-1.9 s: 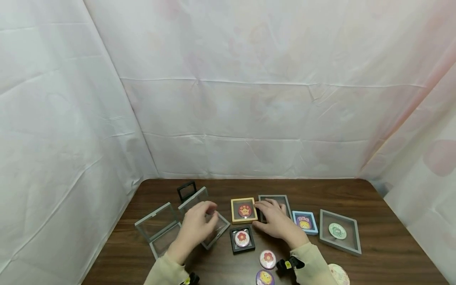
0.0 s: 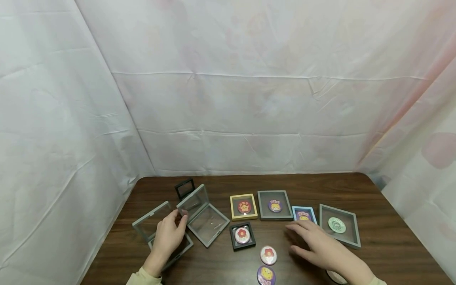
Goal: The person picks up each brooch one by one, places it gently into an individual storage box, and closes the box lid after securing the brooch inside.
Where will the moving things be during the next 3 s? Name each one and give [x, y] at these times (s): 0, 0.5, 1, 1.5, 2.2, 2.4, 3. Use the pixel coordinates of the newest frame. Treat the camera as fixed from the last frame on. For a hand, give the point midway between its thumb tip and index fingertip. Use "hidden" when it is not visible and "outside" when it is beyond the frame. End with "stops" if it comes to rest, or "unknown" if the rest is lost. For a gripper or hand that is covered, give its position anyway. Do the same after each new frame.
large cream patterned round brooch: [336, 275] [336, 275] [337, 270] [337, 270] [334, 267] [329, 264] [289, 243]
right hand: [288, 239] [318, 261] [336, 272] [335, 271] [330, 270] [326, 267] [289, 250]

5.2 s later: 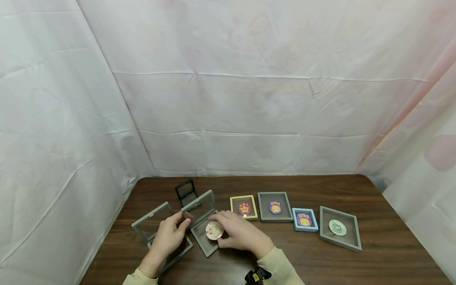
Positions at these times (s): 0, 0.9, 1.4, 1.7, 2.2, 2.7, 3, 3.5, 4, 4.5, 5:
gray hinged display box: [205, 223] [205, 223] [205, 223] [204, 223] [205, 223] [205, 223] [206, 225] [210, 228] stops
left hand: [190, 221] [190, 221] [189, 221] [189, 221] [189, 221] [189, 221] [190, 223] [193, 227] [196, 230] stops
right hand: [212, 231] [211, 233] [210, 235] [209, 234] [208, 233] [208, 232] [213, 220] [214, 207] [218, 212] [220, 215] [222, 222]

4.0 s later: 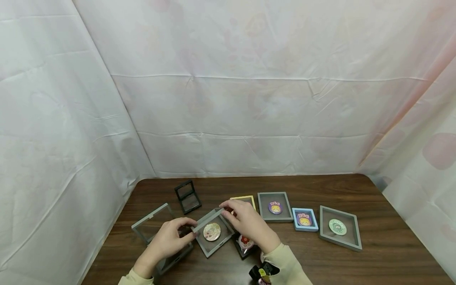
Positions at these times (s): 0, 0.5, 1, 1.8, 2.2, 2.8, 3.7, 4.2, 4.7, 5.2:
left hand: [196, 231] [197, 232] [198, 233] [199, 239] stops
right hand: [218, 213] [220, 216] [222, 223] [220, 234] [220, 234] [215, 232] stops

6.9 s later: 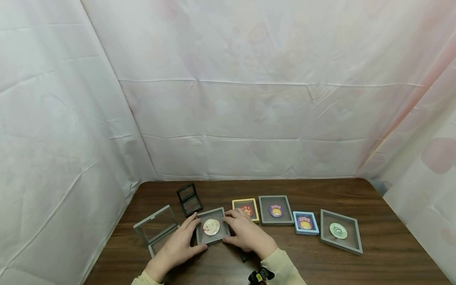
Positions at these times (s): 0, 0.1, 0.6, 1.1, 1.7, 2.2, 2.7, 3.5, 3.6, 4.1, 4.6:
left hand: [202, 234] [201, 234] [189, 233] [156, 244] [142, 234] [151, 233] stops
right hand: [221, 232] [221, 231] [222, 232] [223, 231] [224, 233] [226, 234] [227, 236] [249, 241] [255, 245] [270, 258] [268, 261]

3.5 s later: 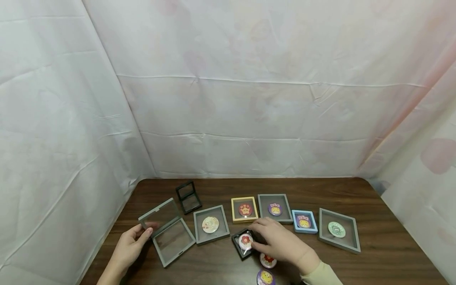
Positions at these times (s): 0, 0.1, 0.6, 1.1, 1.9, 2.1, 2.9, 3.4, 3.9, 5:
white round brooch with red flower: [268, 260] [268, 260] [268, 260] [268, 259] [268, 258] [268, 258] [268, 258] [267, 258] [267, 256] [253, 227]
right hand: [248, 239] [254, 243] [268, 256] [267, 259] [267, 262] [267, 263] [267, 263] [268, 263] [268, 260] [252, 229]

